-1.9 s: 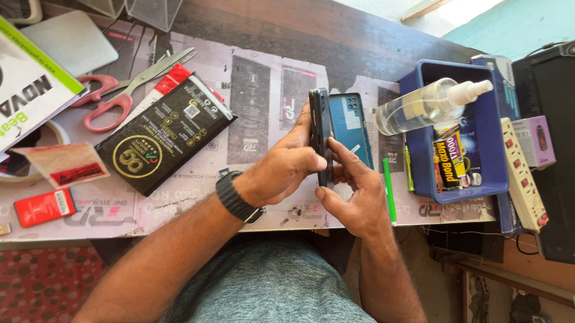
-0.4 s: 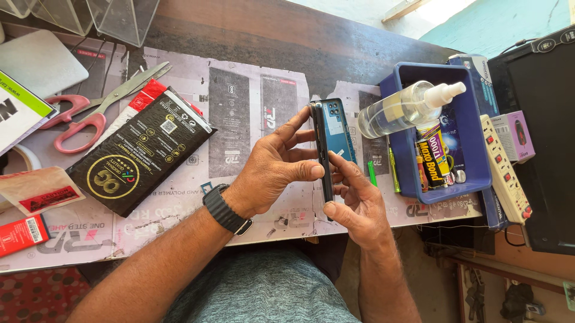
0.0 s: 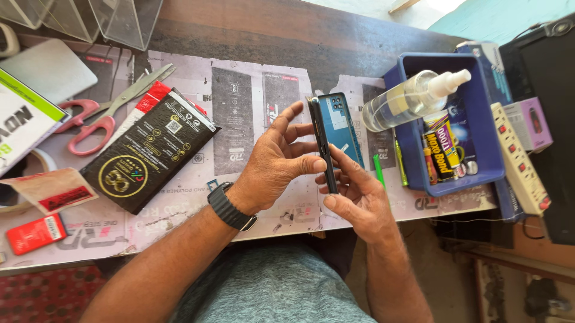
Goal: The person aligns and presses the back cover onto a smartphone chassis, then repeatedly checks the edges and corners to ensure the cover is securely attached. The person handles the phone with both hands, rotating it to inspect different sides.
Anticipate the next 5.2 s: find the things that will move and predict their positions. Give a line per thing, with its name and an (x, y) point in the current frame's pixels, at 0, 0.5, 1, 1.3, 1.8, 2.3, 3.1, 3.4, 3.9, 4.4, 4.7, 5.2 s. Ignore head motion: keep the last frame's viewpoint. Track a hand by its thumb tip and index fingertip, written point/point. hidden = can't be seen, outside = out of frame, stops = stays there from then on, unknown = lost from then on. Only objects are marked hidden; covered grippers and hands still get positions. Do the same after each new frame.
dark blue smartphone: (323, 148) (319, 150) (297, 166) (298, 166) (304, 140) (298, 133) (299, 129) (298, 131) (297, 132) (296, 134) (294, 138) (295, 138)
left hand: (320, 163)/(302, 104) (315, 158)/(294, 103) (276, 161)/(288, 138) (269, 160)/(280, 137) (294, 147)/(273, 87) (307, 158)/(275, 79) (301, 162)/(272, 78) (300, 166)/(272, 78) (300, 164)/(272, 80) (301, 165)/(272, 82) (302, 164)/(272, 83) (298, 153)/(263, 84)
right hand: (326, 201)/(330, 149) (331, 202)/(325, 153) (322, 204)/(305, 168) (319, 194)/(304, 164) (325, 182)/(312, 141) (316, 175)/(312, 135) (314, 177)/(315, 134) (307, 180)/(311, 136) (309, 181)/(309, 139) (309, 180)/(307, 141) (309, 182)/(307, 145) (294, 177)/(306, 137)

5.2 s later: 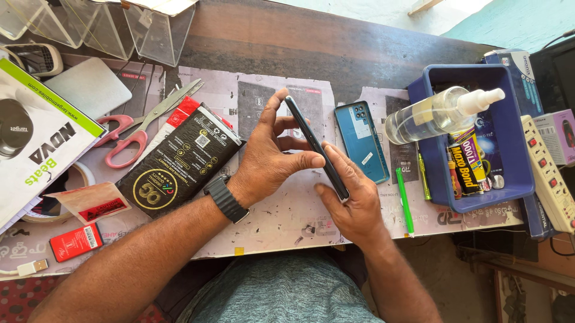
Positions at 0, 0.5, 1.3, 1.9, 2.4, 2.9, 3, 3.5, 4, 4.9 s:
dark blue smartphone: (316, 148) (317, 156) (314, 170) (314, 170) (313, 171) (312, 172) (312, 172) (323, 175) (331, 179) (325, 167)
left hand: (319, 163)/(284, 92) (308, 156)/(296, 119) (296, 165)/(303, 146) (295, 166)/(301, 149) (296, 167)/(301, 150) (295, 168)/(299, 153) (294, 168)/(300, 154) (299, 165)/(306, 149) (301, 171)/(311, 160) (319, 180)/(326, 160)
right hand: (315, 187)/(327, 148) (325, 182)/(331, 159) (333, 202)/(344, 181) (333, 204)/(342, 184) (333, 203)/(342, 185) (333, 203)/(341, 185) (332, 203)/(341, 185) (338, 199)/(351, 182) (343, 192)/(369, 176) (325, 192)/(346, 171)

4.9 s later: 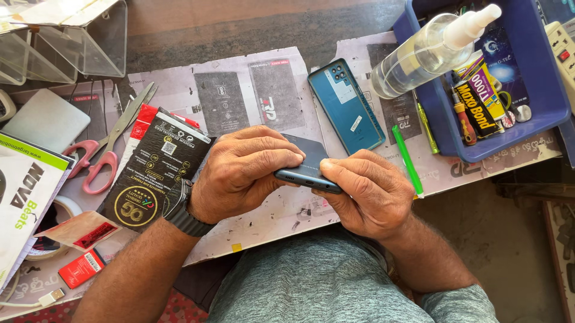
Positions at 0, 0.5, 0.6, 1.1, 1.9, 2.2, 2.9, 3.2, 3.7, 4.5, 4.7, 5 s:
dark blue smartphone: (301, 163) (301, 160) (302, 160) (304, 159) (297, 148) (297, 149) (301, 151) (311, 150) (313, 147) (317, 150) (322, 147) (332, 155)
left hand: (298, 180)/(299, 157) (299, 179)/(299, 159) (296, 181)/(299, 159) (304, 187)/(301, 163) (286, 152)/(286, 133) (281, 153)/(285, 138) (291, 157)/(291, 141) (291, 152)/(290, 139) (292, 149)/(290, 135) (292, 149)/(293, 135) (293, 146)/(294, 132) (296, 156)/(305, 138)
right hand: (310, 189)/(325, 163) (311, 187)/(326, 161) (311, 190)/(326, 163) (311, 190)/(324, 163) (315, 163)/(316, 143) (314, 162)/(315, 141) (317, 163)/(322, 144) (332, 160)/(339, 145) (351, 163)/(358, 144) (346, 164)/(355, 147) (350, 166)/(363, 142) (359, 168)/(372, 153)

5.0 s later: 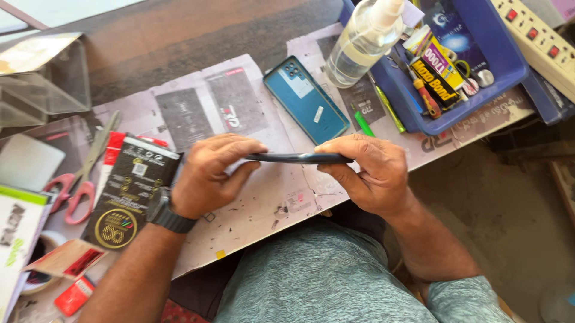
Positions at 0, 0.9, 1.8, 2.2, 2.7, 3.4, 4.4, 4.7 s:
dark blue smartphone: (292, 158) (285, 167) (301, 164) (307, 167) (310, 167) (293, 175) (267, 173) (263, 167)
left hand: (260, 164)/(263, 146) (279, 180)/(277, 158) (301, 172)/(297, 150) (307, 173)/(305, 155) (306, 176)/(303, 154) (280, 185)/(276, 172) (235, 196)/(221, 183) (232, 181)/(229, 168)
right hand: (320, 165)/(327, 150) (294, 175)/(295, 152) (297, 175)/(306, 151) (302, 176)/(311, 152) (305, 180)/(316, 154) (303, 181)/(309, 160) (300, 171)/(299, 155) (295, 166)/(294, 150)

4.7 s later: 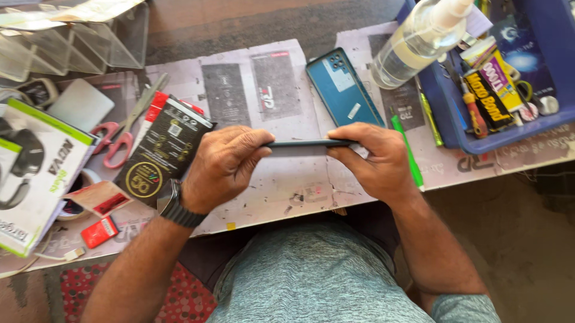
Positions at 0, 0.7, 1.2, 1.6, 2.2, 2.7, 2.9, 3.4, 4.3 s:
dark blue smartphone: (302, 144) (306, 140) (298, 141) (291, 139) (317, 163) (321, 166) (324, 171) (283, 176) (314, 146)
left hand: (270, 151)/(270, 138) (290, 146)/(288, 135) (290, 147)/(288, 136) (277, 153)/(269, 133) (313, 179)/(307, 155) (320, 190)/(314, 164) (293, 188)/(290, 161) (261, 185)/(260, 171) (299, 153)/(309, 138)
right hand: (333, 150)/(335, 134) (322, 145)/(326, 129) (301, 145)/(303, 133) (319, 141)/(318, 130) (327, 167)/(330, 147) (331, 177)/(341, 162) (341, 176)/(354, 161) (305, 180)/(307, 161) (323, 153)/(328, 139)

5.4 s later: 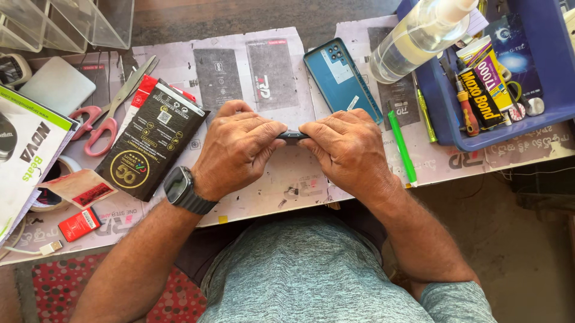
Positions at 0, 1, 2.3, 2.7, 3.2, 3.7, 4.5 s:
dark blue smartphone: (292, 135) (293, 145) (297, 151) (299, 148) (303, 147) (216, 192) (223, 197)
left hand: (282, 143)/(283, 129) (277, 125)/(274, 115) (254, 129)/(262, 121) (259, 135)/(266, 133) (243, 124)/(252, 123) (151, 160)/(167, 156) (153, 160)/(176, 148)
right hand: (299, 143)/(303, 130) (310, 149)/(299, 141) (327, 169)/(301, 135) (319, 164)/(317, 142) (314, 167)/(334, 148) (246, 213)/(247, 191) (255, 223)/(257, 207)

